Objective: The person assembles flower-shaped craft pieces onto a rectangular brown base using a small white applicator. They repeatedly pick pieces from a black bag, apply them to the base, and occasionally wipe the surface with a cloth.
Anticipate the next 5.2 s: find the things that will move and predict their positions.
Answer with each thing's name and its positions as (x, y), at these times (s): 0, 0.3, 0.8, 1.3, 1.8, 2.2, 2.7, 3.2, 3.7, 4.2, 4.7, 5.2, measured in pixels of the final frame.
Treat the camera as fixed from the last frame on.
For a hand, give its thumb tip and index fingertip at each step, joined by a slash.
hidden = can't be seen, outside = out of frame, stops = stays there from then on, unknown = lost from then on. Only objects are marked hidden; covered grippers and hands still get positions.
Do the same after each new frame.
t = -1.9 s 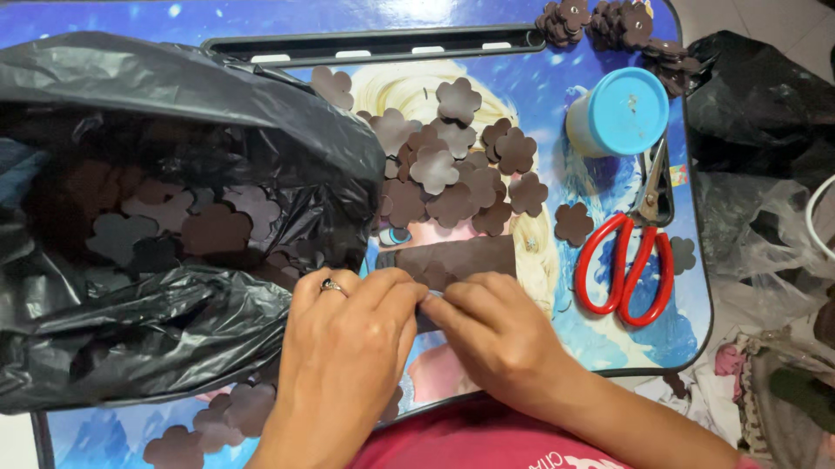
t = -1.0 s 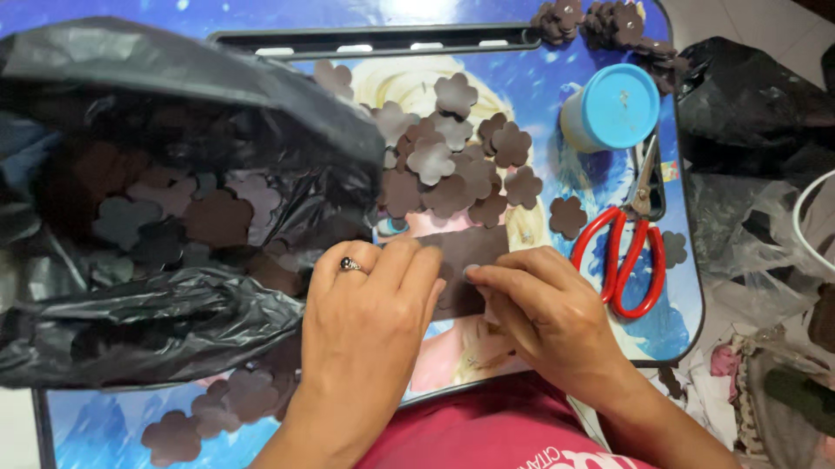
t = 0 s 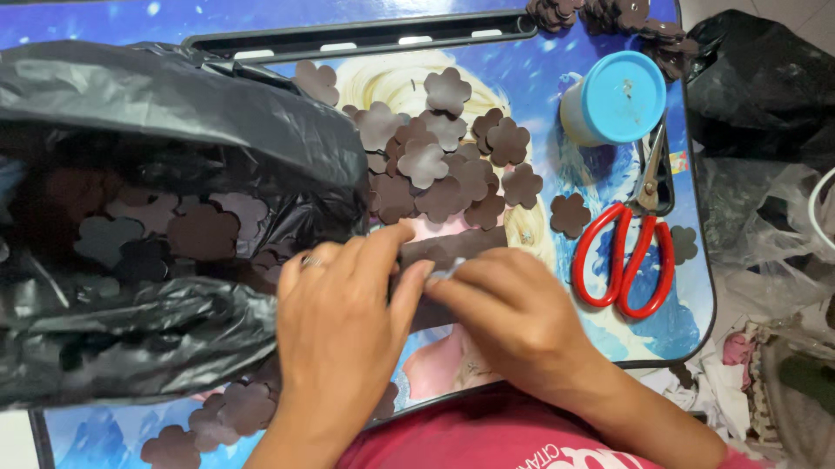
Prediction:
small white cloth: (446, 271) (445, 285) (430, 287) (461, 268) (467, 267) (463, 255) (467, 244) (470, 233) (424, 268) (479, 275) (480, 270) (485, 272)
left hand: (417, 271)/(402, 234) (424, 268)/(414, 240) (425, 264)/(417, 254) (424, 272)/(417, 265) (377, 219)/(367, 198) (442, 324)/(432, 286) (434, 341)/(430, 303) (450, 320)/(436, 286) (427, 244)/(409, 236) (431, 249)/(416, 238) (416, 260)/(423, 246) (441, 323)/(434, 285)
right hand: (462, 303)/(437, 274) (464, 334)/(432, 291) (454, 328)/(423, 295) (486, 298)/(461, 270) (483, 307)/(454, 273) (480, 288)/(458, 263) (445, 278)/(427, 244) (479, 236)/(465, 215) (449, 302)/(419, 270) (497, 298)/(480, 272) (496, 294)/(482, 269) (499, 292)/(492, 275)

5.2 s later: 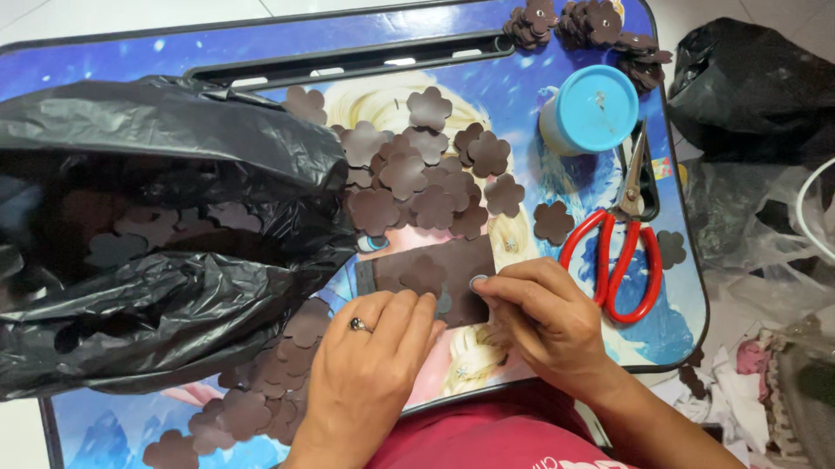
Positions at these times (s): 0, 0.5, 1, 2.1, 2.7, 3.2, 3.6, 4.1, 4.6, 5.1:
small white cloth: (479, 280) (469, 286) (469, 284) (429, 273) (448, 281) (403, 300) (412, 258) (424, 261) (449, 273) (435, 305)
brown flower cutout: (421, 278) (408, 278) (400, 292) (408, 287) (419, 286) (422, 290) (425, 293) (429, 287) stops
left hand: (434, 331)/(427, 294) (412, 335)/(411, 307) (383, 295)/(370, 279) (410, 302)/(394, 290) (413, 304)/(399, 289) (450, 344)/(427, 367) (446, 342)/(435, 311) (444, 338)/(437, 306) (411, 286)/(403, 275) (414, 275)/(397, 263)
right hand: (494, 300)/(485, 283) (480, 302)/(474, 285) (480, 302)/(476, 284) (456, 305)/(432, 271) (472, 316)/(444, 280) (438, 329)/(404, 302) (438, 284)/(408, 266) (450, 283)/(425, 259) (473, 286)/(452, 272) (469, 341)/(434, 305)

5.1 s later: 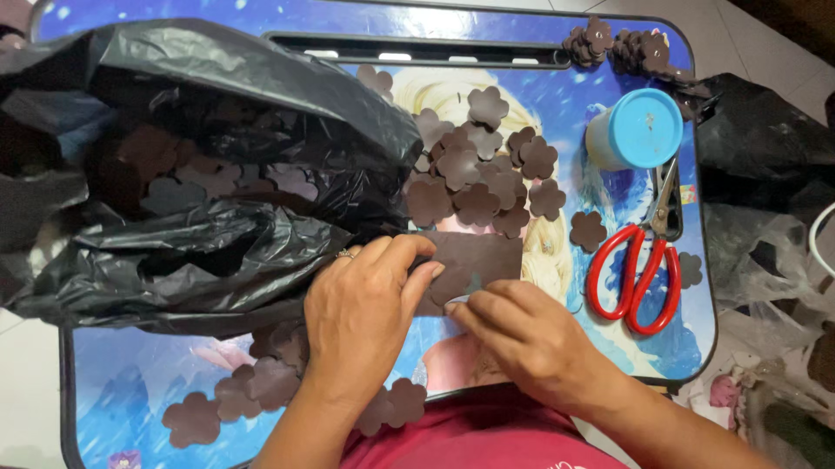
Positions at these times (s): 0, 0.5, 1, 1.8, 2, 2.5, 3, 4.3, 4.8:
black plastic bag of flower cutouts: (202, 180) (202, 180) (202, 180) (202, 180) (202, 180) (202, 180) (202, 180) (202, 180) (270, 224)
small white cloth: (457, 302) (486, 301) (494, 298) (523, 329) (525, 336) hidden hidden hidden hidden
brown flower cutout: (449, 280) (449, 283) (448, 286) (493, 361) (497, 331) (468, 306) (501, 169) stops
dark grey-backed flower cutout: (466, 287) (466, 297) (459, 301) (489, 295) (488, 292) (472, 311) (486, 172) stops
left hand: (440, 270)/(426, 255) (435, 269)/(425, 252) (443, 296)/(436, 286) (463, 385)/(466, 379) (446, 347)/(458, 338) (447, 298)/(441, 267) (374, 251)/(372, 211) (280, 263)/(254, 214) (301, 354)/(253, 367)
right hand: (485, 341)/(458, 301) (503, 328)/(489, 302) (507, 316)/(500, 299) (508, 289)/(490, 287) (514, 293)/(496, 285) (472, 332)/(487, 295) (482, 329)/(491, 303) (494, 316)/(493, 291) (499, 321)/(492, 298)

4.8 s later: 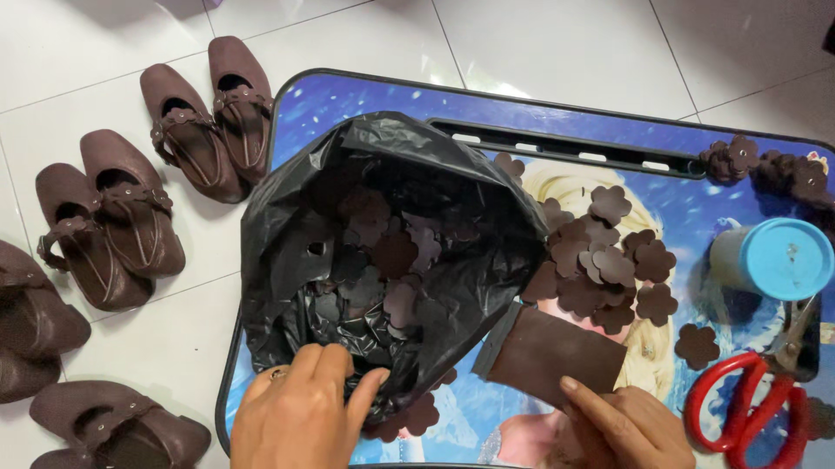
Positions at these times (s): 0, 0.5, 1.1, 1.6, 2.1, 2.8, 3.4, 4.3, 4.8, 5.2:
black plastic bag of flower cutouts: (385, 261) (384, 261) (384, 261) (384, 261) (384, 261) (415, 221) (395, 208) (377, 248) (373, 237) (373, 237)
left hand: (381, 379)/(340, 379) (359, 280)/(345, 250) (414, 323)/(406, 274) (411, 362)/(385, 280) (408, 299)/(392, 257) (431, 142)/(427, 126) (408, 151)/(425, 122) (342, 308)/(314, 188) (348, 251)/(333, 210) (264, 268)/(194, 284)
right hand: (574, 403)/(573, 379) (571, 399)/(575, 375) (572, 405)/(574, 377) (572, 407)/(572, 380) (569, 409)/(570, 380) (561, 408)/(562, 378) (548, 390)/(548, 362) (553, 396)/(549, 362) (558, 385)/(556, 360) (562, 390)/(556, 360)

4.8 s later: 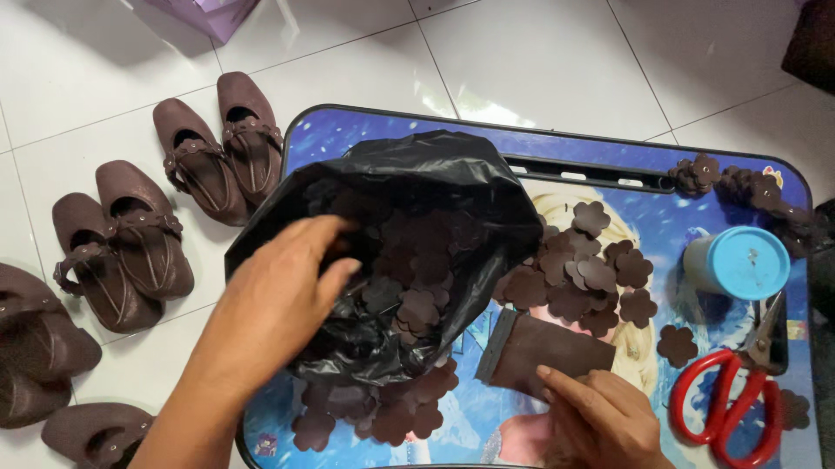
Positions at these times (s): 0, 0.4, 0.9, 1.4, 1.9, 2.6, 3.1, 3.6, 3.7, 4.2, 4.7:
small white cloth: hidden hidden hidden hidden (583, 393) (520, 329) (564, 357) (552, 366) (561, 372) (562, 371) (546, 382)
small stack of brown flower cutouts: hidden hidden hidden (287, 263) (534, 347) (504, 342) (524, 355) stops
left hand: (353, 266)/(339, 229) (275, 284)/(212, 300) (334, 258)/(312, 253) (278, 283)/(268, 263) (530, 368)/(534, 321) (510, 363)/(485, 320) (517, 366)/(511, 337) (517, 364)/(512, 329) (516, 366)/(520, 327) stops
right hand: (555, 391)/(550, 366) (558, 396)/(551, 366) (556, 389)/(553, 362) (542, 397)/(547, 366) (592, 391)/(582, 334) (530, 369)/(521, 324) (566, 382)/(561, 353) (566, 409)/(556, 366) (568, 397)/(559, 363) (563, 414)/(553, 369) (553, 426)/(539, 385)

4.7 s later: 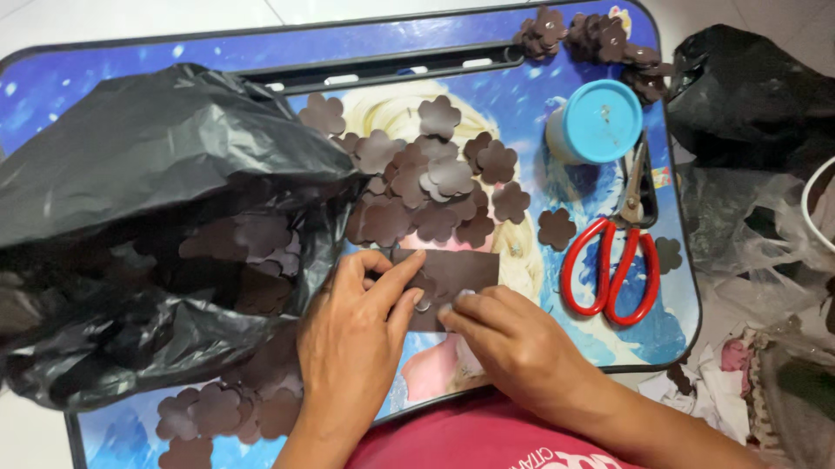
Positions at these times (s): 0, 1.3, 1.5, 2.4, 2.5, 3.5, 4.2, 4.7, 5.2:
brown rectangular base sheet: (438, 289) (438, 289) (438, 289) (438, 289) (438, 289) (408, 302) stops
small white cloth: (457, 301) (644, 201) (651, 199) (679, 191) (720, 194) (437, 275) (445, 277) (448, 304) (454, 330)
small stack of brown flower cutouts: (428, 289) (320, 316) (318, 321) (407, 294) (413, 291) (432, 297) (437, 300) (433, 300) (441, 301)
small bottle with yellow cap and red label: hidden (661, 181) (655, 193) (683, 182) stops
left hand: (418, 295)/(417, 258) (330, 293)/(302, 271) (322, 295)/(297, 274) (400, 312)/(370, 272) (390, 312)/(366, 269) (424, 296)/(403, 271) (424, 303)/(425, 283) (425, 294)/(422, 264) (428, 287)/(424, 270)
right hand: (474, 339)/(448, 307) (624, 178)/(649, 172) (683, 200)/(687, 205) (677, 190)/(679, 174) (709, 188)/(719, 174) (462, 309)/(439, 274) (469, 305)/(443, 270) (468, 322)/(445, 291) (481, 357)/(447, 327)

